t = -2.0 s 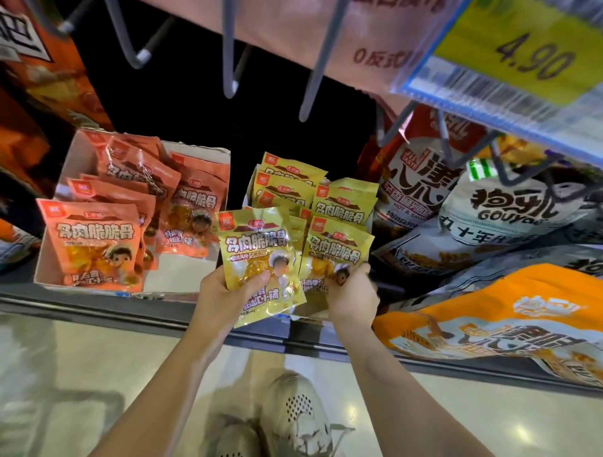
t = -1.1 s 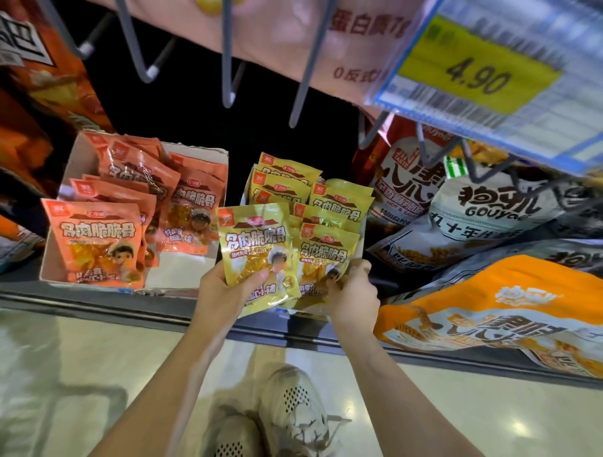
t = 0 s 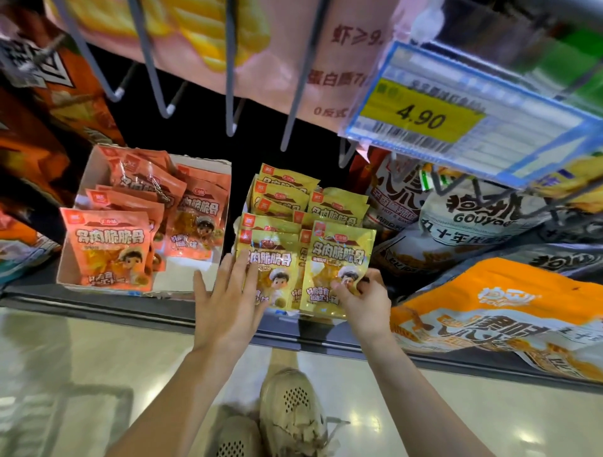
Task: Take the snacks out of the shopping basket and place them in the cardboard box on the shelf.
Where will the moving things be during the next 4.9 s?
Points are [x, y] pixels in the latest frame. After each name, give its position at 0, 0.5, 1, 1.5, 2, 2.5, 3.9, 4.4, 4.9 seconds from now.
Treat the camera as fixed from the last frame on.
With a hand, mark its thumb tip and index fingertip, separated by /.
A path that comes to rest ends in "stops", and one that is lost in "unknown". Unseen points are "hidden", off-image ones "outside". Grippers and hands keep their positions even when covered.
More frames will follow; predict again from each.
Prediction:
yellow snack packet: [335, 269] [317, 271] [319, 272] [323, 274] [324, 281] stops
left hand: [260, 315]/[246, 277] [255, 315]/[236, 273] [254, 312]/[237, 270] [253, 316]/[236, 275] [226, 322]/[229, 279] [93, 332]/[86, 273] unknown
right hand: [331, 280]/[349, 276] [321, 285]/[338, 278] [324, 280]/[355, 262] [325, 283]/[357, 264] [338, 290]/[350, 269] [275, 255]/[271, 209] unknown

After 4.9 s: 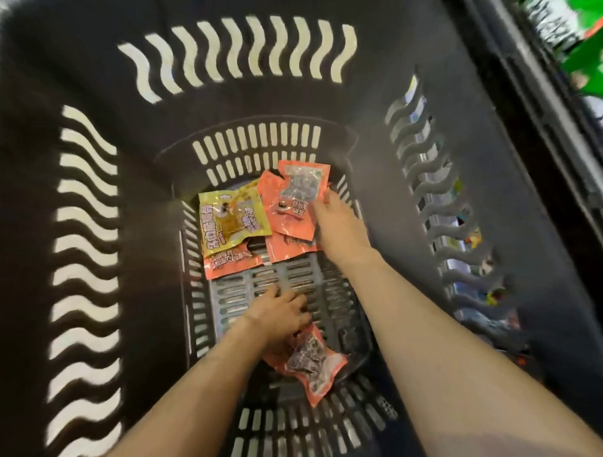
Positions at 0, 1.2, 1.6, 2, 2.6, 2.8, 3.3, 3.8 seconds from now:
orange snack packet: [307, 360] [303, 316] [279, 283] [279, 287] [268, 269] [253, 248] [228, 336] hidden
orange snack packet: [300, 197] [315, 210] [323, 264] [325, 270] [335, 256] [345, 242] [536, 332] hidden
left hand: [283, 337]/[310, 307] [290, 297]/[298, 279] [253, 291]/[245, 265] [285, 292]/[261, 277] [277, 274]/[258, 259] [274, 252]/[258, 234] [293, 302]/[266, 264] unknown
right hand: [320, 220]/[313, 190] [338, 186]/[337, 191] [327, 239]/[325, 243] [316, 274]/[334, 249] [329, 259]/[340, 244] [342, 247]/[342, 235] [543, 359]/[583, 325] unknown

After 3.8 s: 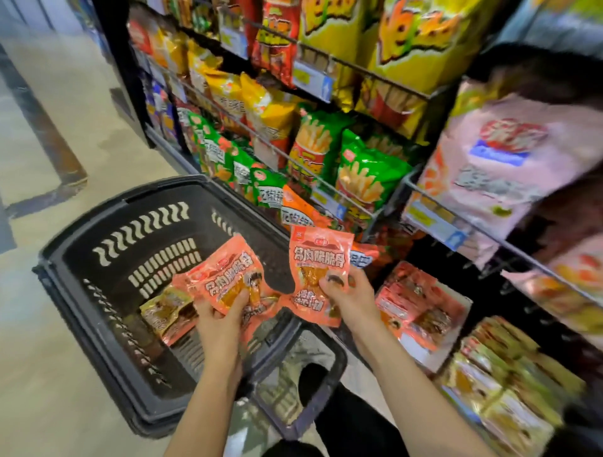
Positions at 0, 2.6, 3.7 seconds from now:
orange snack packet: [229, 285] [389, 307] [423, 316]
orange snack packet: [318, 274] [431, 321] hidden
left hand: [245, 289]/[233, 278] [393, 317]/[389, 307] [420, 324]/[417, 309]
right hand: [320, 277]/[329, 268] [428, 328]/[447, 330] [422, 323]/[425, 322]

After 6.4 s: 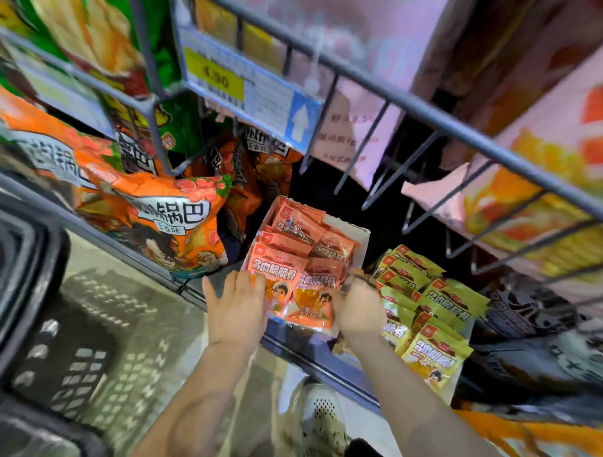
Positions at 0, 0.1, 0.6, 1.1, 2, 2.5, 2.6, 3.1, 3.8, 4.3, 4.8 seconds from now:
orange snack packet: hidden hidden outside outside outside outside outside outside outside outside [16, 352]
left hand: [253, 319]/[250, 290] [254, 290]/[254, 269] [62, 341]/[51, 300] unknown
right hand: [332, 286]/[341, 287] [337, 286]/[343, 280] [243, 275]/[249, 230] outside outside outside outside outside outside outside [15, 361]/[37, 337]

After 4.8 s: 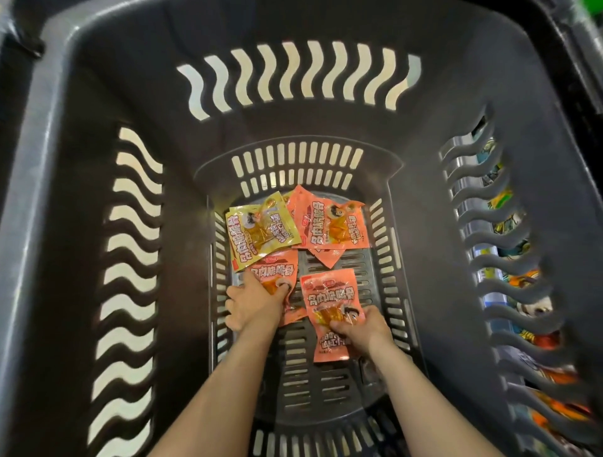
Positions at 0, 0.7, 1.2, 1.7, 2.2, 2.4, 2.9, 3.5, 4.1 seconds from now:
orange snack packet: [333, 313] [351, 311] [415, 329] hidden hidden hidden outside outside outside
orange snack packet: [271, 283] [282, 302] [279, 314] hidden hidden hidden outside outside outside
left hand: [286, 282]/[253, 277] [294, 295]/[261, 283] [319, 303]/[253, 259] unknown
right hand: [329, 322]/[350, 315] [341, 318]/[356, 315] [394, 352]/[425, 334] unknown

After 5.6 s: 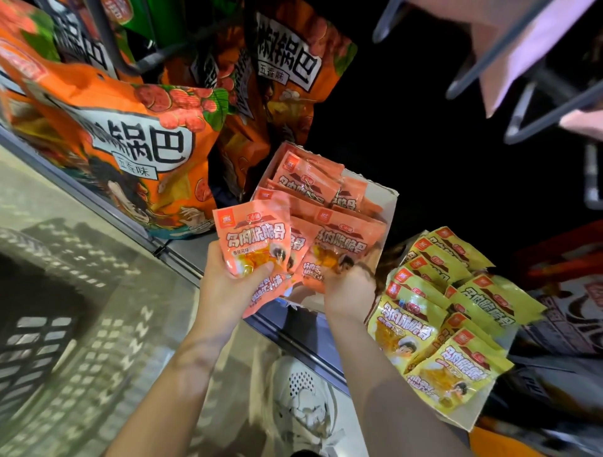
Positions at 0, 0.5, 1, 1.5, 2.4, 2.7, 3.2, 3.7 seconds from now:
orange snack packet: [337, 251] [329, 269] hidden hidden hidden hidden hidden hidden
orange snack packet: [257, 253] [254, 249] [317, 257] [344, 265] [331, 268] [334, 266] [329, 279] [329, 279]
left hand: [271, 262]/[247, 245] [267, 264]/[239, 240] [314, 282]/[306, 234] [258, 288]/[234, 243] [273, 278]/[232, 237] [271, 277]/[233, 234] [257, 307]/[241, 265] [189, 313]/[172, 266]
right hand: [334, 265]/[347, 274] [346, 260]/[370, 247] [307, 267]/[314, 255] [338, 265]/[350, 262] [330, 273]/[348, 278] [330, 270]/[350, 269] [362, 267]/[390, 252] [375, 272]/[369, 225]

